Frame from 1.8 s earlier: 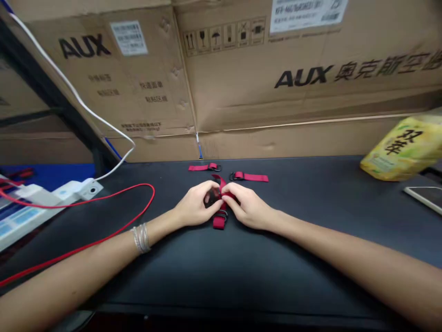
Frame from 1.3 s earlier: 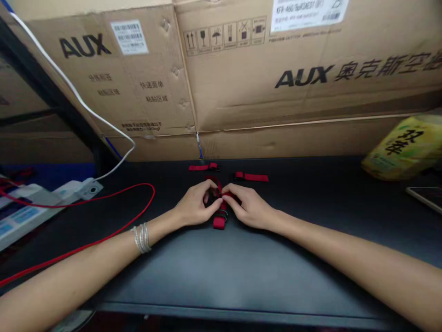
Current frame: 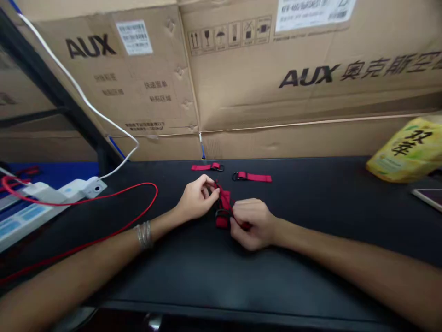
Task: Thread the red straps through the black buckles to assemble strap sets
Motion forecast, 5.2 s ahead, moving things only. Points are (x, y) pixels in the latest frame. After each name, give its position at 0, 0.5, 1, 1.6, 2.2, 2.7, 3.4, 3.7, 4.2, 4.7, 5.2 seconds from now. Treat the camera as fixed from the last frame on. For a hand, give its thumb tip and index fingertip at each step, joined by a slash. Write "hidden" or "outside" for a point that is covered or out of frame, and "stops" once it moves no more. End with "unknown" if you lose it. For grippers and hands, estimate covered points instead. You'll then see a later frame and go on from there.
red webbing strap: (229, 207) (236, 203) (250, 202) stops
red webbing strap: (222, 217) (222, 217) (222, 217) (224, 197) (220, 193) (222, 194) (225, 190) (226, 191) (228, 191) (224, 192) (227, 195)
left hand: (220, 191)/(216, 189) (215, 185)/(214, 184) (221, 193)/(219, 188) (223, 199)/(223, 199) (213, 185)/(211, 187) (216, 184)/(212, 189) (218, 192)/(221, 191) (222, 197)/(218, 195) (220, 193)/(218, 185) (223, 197)/(225, 187) (225, 202)/(229, 194)
right hand: (234, 222)/(251, 228) (231, 206)/(244, 217) (233, 195)/(229, 177) (237, 196)/(228, 184) (230, 198)/(227, 197) (231, 200)/(229, 200) (233, 190)/(231, 189) (232, 193)/(229, 190) (232, 194)/(229, 184) (233, 197)/(225, 191) (237, 192)/(229, 186)

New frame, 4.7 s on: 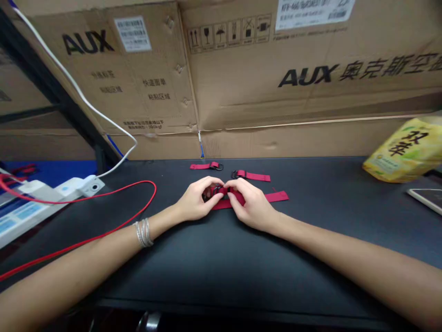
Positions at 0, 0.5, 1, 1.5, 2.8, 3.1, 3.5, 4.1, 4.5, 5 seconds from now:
red webbing strap: (223, 191) (225, 193) (222, 186) (220, 190) (226, 181) (225, 204) (223, 203) (228, 197) (230, 188) (233, 184)
left hand: (222, 196)/(224, 186) (223, 201)/(228, 193) (219, 189)/(215, 186) (208, 189)/(214, 181) (213, 197)/(212, 171) (226, 211)/(224, 197) (228, 216)/(219, 201) (224, 215)/(216, 197) (220, 204)/(209, 196) (210, 198)/(202, 196)
right hand: (232, 196)/(224, 190) (235, 191)/(228, 185) (235, 190)/(229, 185) (235, 192)/(230, 188) (242, 188)/(234, 169) (230, 206)/(219, 179) (231, 206)/(220, 190) (244, 196)/(232, 187) (256, 183)/(249, 178) (264, 183)/(258, 178)

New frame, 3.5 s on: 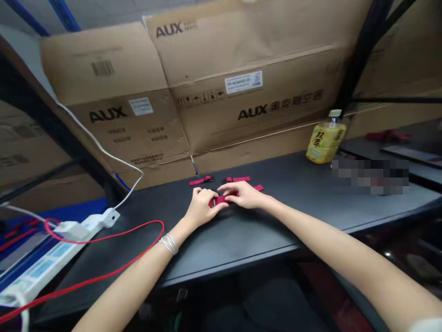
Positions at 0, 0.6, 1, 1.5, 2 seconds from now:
red webbing strap: (221, 198) (223, 195) (224, 190) stops
left hand: (226, 206)/(218, 199) (224, 208)/(215, 199) (220, 202)/(210, 200) (212, 200)/(205, 202) (210, 194)/(205, 205)
right hand: (226, 199)/(217, 191) (234, 191)/(225, 188) (240, 183)/(235, 180) (246, 182)/(241, 180) (243, 188)/(239, 186)

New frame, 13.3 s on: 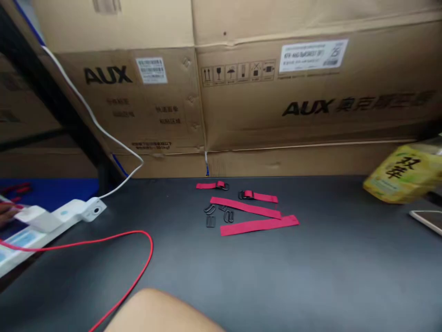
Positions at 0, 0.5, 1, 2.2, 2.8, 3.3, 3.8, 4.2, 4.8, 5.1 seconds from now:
red strap with black buckle: (258, 196) (258, 196) (258, 196) (252, 190) (237, 204) (237, 201) (236, 206) stops

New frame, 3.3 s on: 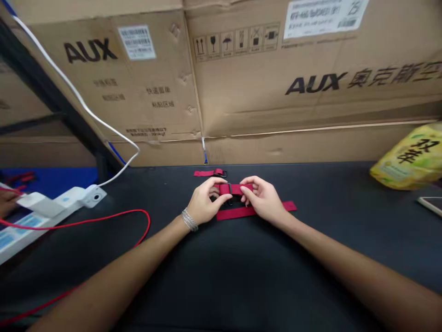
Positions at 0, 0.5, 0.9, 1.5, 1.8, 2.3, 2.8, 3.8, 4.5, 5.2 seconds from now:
red strap with black buckle: (235, 189) (234, 193) (233, 195) (230, 193) stops
left hand: (231, 197)/(227, 185) (235, 204)/(230, 192) (235, 204)/(232, 193) (230, 196)/(228, 190) (230, 196)/(229, 189) (229, 196)/(228, 189) (229, 194)/(225, 189) (227, 194)/(221, 195) (226, 193)/(220, 193) (223, 195)/(220, 197)
right hand: (239, 187)/(240, 186) (236, 191)/(238, 190) (235, 192)/(236, 192) (231, 202)/(232, 194) (234, 204)/(236, 196) (229, 207)/(240, 201) (227, 203)/(240, 200) stops

